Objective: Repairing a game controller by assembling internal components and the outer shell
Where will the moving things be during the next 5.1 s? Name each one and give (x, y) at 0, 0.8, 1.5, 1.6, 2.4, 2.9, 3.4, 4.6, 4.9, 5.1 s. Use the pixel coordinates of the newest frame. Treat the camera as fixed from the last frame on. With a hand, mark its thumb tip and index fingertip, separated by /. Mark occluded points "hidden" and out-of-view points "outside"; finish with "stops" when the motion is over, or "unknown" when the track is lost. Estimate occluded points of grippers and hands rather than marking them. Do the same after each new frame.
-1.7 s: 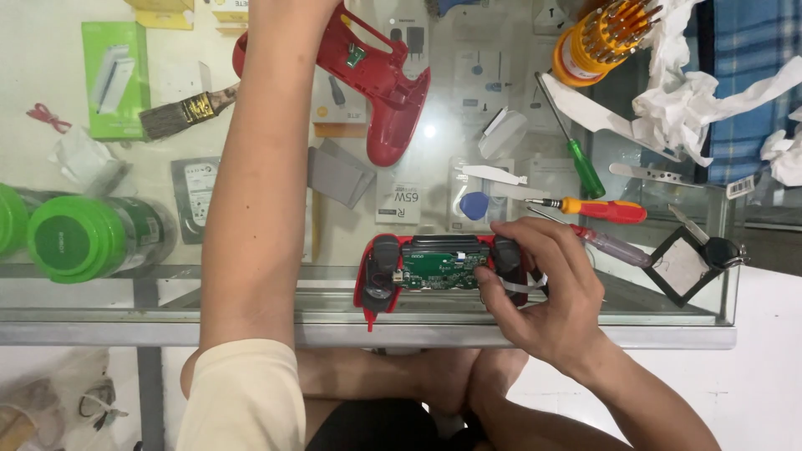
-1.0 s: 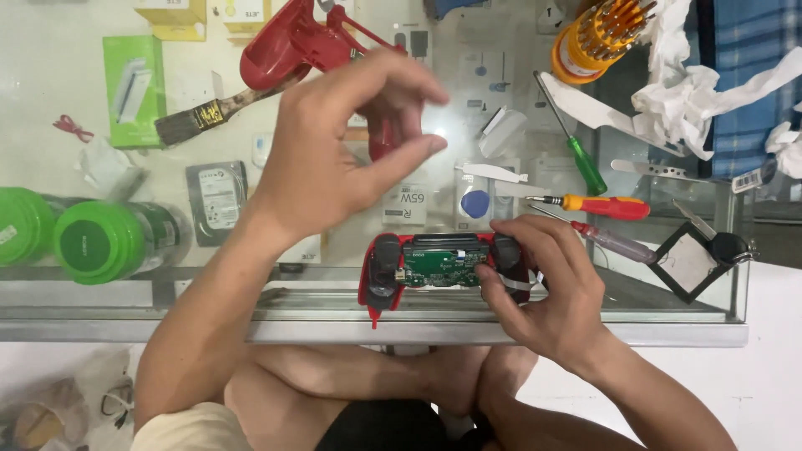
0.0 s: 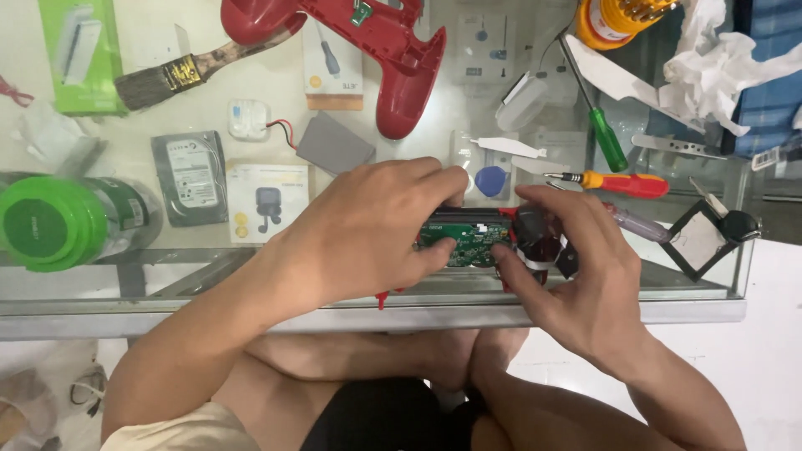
red controller front half with green circuit board: (461, 241) (475, 229) (485, 215) (486, 211) (480, 197) (490, 192) (516, 211) (560, 313) (562, 307) (562, 306)
left hand: (449, 245)/(440, 213) (441, 244)/(417, 200) (446, 220)/(420, 178) (446, 214)/(426, 170) (456, 186)/(427, 145) (459, 182)/(437, 143) (476, 209)/(489, 156) (527, 364)/(493, 378) (509, 352)/(492, 357) (523, 358)/(501, 362)
right hand: (501, 246)/(522, 196) (513, 235)/(521, 198) (522, 231)/(537, 190) (528, 226)/(541, 187) (545, 216)/(548, 173) (548, 269)/(587, 182) (542, 215)/(577, 198) (627, 279)/(663, 326) (620, 278)/(664, 322) (611, 282)/(661, 322)

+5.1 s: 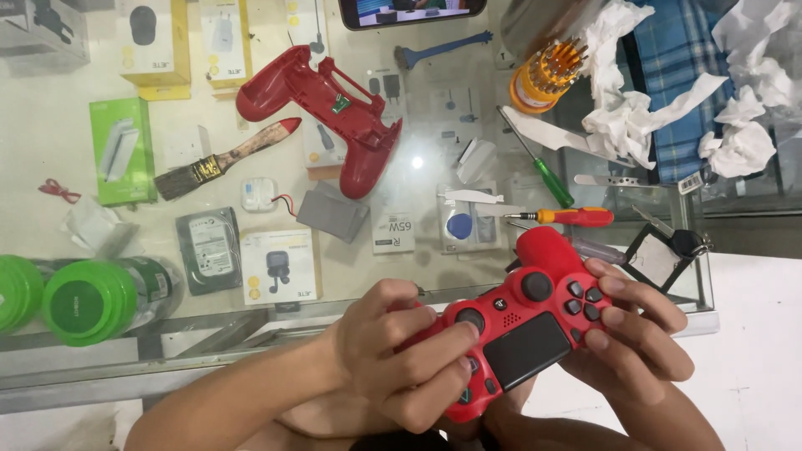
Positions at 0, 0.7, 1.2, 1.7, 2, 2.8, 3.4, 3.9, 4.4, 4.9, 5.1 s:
red controller front half with green circuit board: (510, 326) (511, 321) (507, 316) (474, 260) (469, 266) (470, 269) (462, 266) (462, 268) (458, 263) (393, 207) (358, 186)
left hand: (478, 372)/(452, 372) (470, 363)/(457, 352) (462, 367)/(455, 344) (447, 274)/(449, 239) (450, 280)/(457, 247) (449, 277)/(462, 249) (449, 271)/(473, 228) (457, 272)/(476, 235) (452, 266)/(469, 229) (392, 212)/(397, 165) (356, 189)/(359, 139)
right hand: (557, 303)/(599, 332) (560, 292)/(603, 331) (530, 324)/(602, 322) (503, 262)/(531, 229) (501, 270)/(512, 228) (502, 297)/(524, 227) (487, 312)/(544, 231) (489, 310)/(545, 235) (491, 331)/(553, 236) (616, 286)/(651, 266) (618, 275)/(643, 285)

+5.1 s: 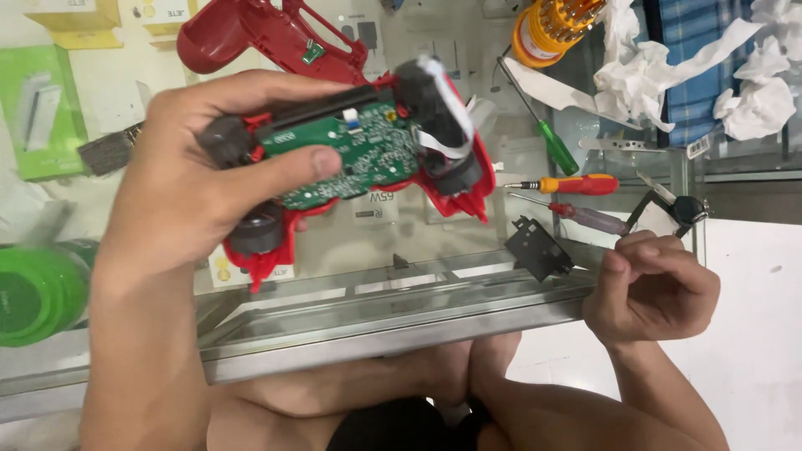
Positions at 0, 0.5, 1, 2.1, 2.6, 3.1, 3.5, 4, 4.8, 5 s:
red controller front half with green circuit board: (341, 157) (294, 129) (407, 202) (449, 246) (454, 254) (446, 254) (441, 257) (436, 258) stops
black plastic battery tray: (539, 248) (539, 248) (543, 250) (571, 283) (505, 284) (491, 279) (460, 268) (453, 266) stops
left hand: (339, 160)/(340, 96) (291, 140)/(278, 67) (405, 202)/(418, 160) (433, 248)/(459, 221) (463, 224)/(467, 236) (441, 197)/(468, 236) (438, 196)/(478, 231) (437, 199)/(468, 245) (436, 197)/(474, 232) (437, 197)/(472, 230)
right hand: (624, 249)/(650, 259) (593, 241)/(613, 245) (535, 278)/(548, 262) (583, 309)/(611, 307) (521, 303)/(548, 294) (506, 302)/(532, 286) (482, 292)/(495, 279) (472, 283)/(483, 273) (464, 278)/(469, 245) (464, 280)/(469, 244)

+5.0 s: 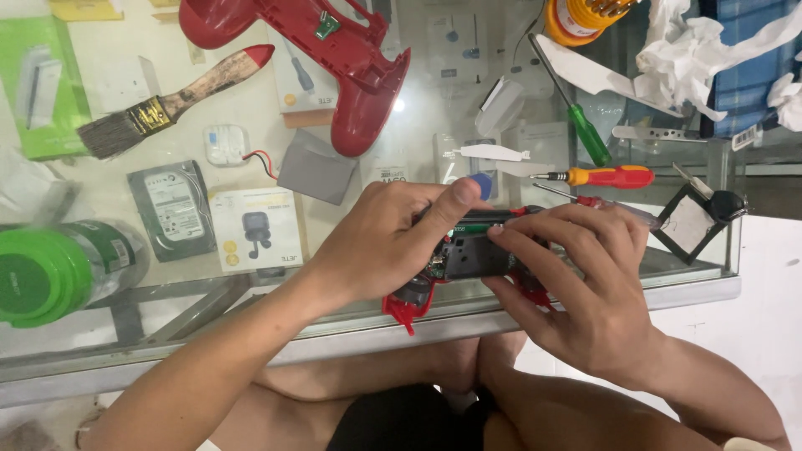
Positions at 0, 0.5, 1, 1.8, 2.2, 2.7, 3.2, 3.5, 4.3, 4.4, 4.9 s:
red controller front half with green circuit board: (464, 247) (459, 255) (477, 249) (477, 236) (471, 238) (468, 240) (475, 246) stops
black plastic battery tray: (479, 256) (490, 271) (614, 251) (612, 230) (610, 254) (616, 249) (623, 243) (611, 237) (592, 234) stops
left hand: (473, 186)/(502, 221) (474, 186)/(421, 255) (478, 189)/(486, 208) (475, 281)/(456, 202) (447, 275)/(443, 194) (446, 275)/(436, 197) (447, 250)/(433, 210) (448, 247)/(426, 212) (449, 248)/(423, 215) (448, 249)/(425, 216) (457, 254)/(453, 214)
right hand: (492, 274)/(499, 236) (502, 278)/(520, 251) (640, 268)/(611, 242) (596, 270)/(636, 204) (604, 274)/(639, 229) (604, 269)/(646, 225) (624, 275)/(662, 228) (613, 247)/(627, 224) (510, 287)/(518, 260) (513, 287)/(517, 260) (523, 283)/(518, 264)

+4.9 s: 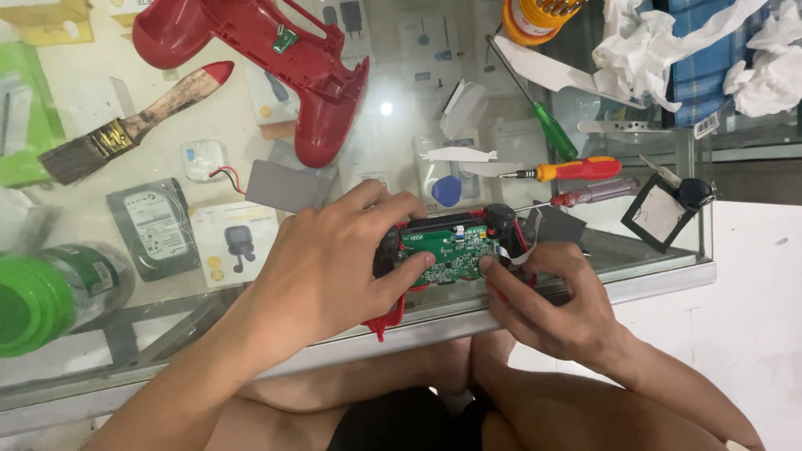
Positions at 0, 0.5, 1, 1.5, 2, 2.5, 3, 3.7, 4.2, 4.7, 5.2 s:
red controller front half with green circuit board: (446, 253) (457, 250) (474, 263) (475, 260) (475, 255) (477, 254) (479, 256) (489, 254) (484, 253) (480, 247) (478, 256)
left hand: (426, 256)/(421, 216) (434, 249)/(434, 209) (452, 264)/(450, 221) (453, 264)/(451, 224) (453, 259)/(443, 214) (458, 275)/(449, 226) (458, 282)/(443, 230) (450, 294)/(450, 232) (450, 276)/(442, 226) (446, 265)/(438, 217) (441, 272)/(443, 224)
right hand: (497, 281)/(489, 262) (535, 298)/(576, 217) (548, 275)/(538, 212) (521, 267)/(533, 216) (516, 263)/(534, 206) (512, 267)/(537, 203) (516, 274)/(539, 204) (525, 268)/(543, 201) (536, 278)/(540, 204) (541, 267)/(539, 206) (539, 268)/(526, 218)

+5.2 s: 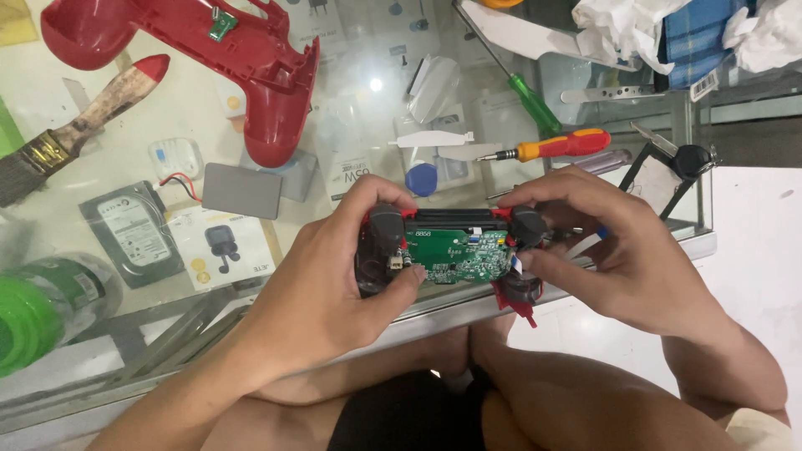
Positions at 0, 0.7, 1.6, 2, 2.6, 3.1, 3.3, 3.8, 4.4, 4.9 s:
red controller front half with green circuit board: (454, 252) (451, 256) (447, 254) (445, 256) (437, 246) (436, 248) (427, 248) (425, 250) (431, 252) (433, 250)
left hand: (414, 273)/(413, 220) (412, 276)/(409, 218) (396, 274)/(397, 217) (393, 274)/(399, 218) (387, 266)/(385, 215) (377, 270)/(382, 217) (390, 263)/(377, 215) (369, 243)/(383, 213) (375, 246)/(389, 212) (396, 248)/(387, 215)
right hand: (522, 259)/(505, 206) (515, 271)/(502, 215) (525, 267)/(504, 210) (523, 269)/(500, 218) (483, 276)/(476, 212) (474, 285)/(469, 192) (432, 281)/(441, 211) (440, 284)/(457, 211) (440, 286)/(465, 218) (480, 284)/(468, 188)

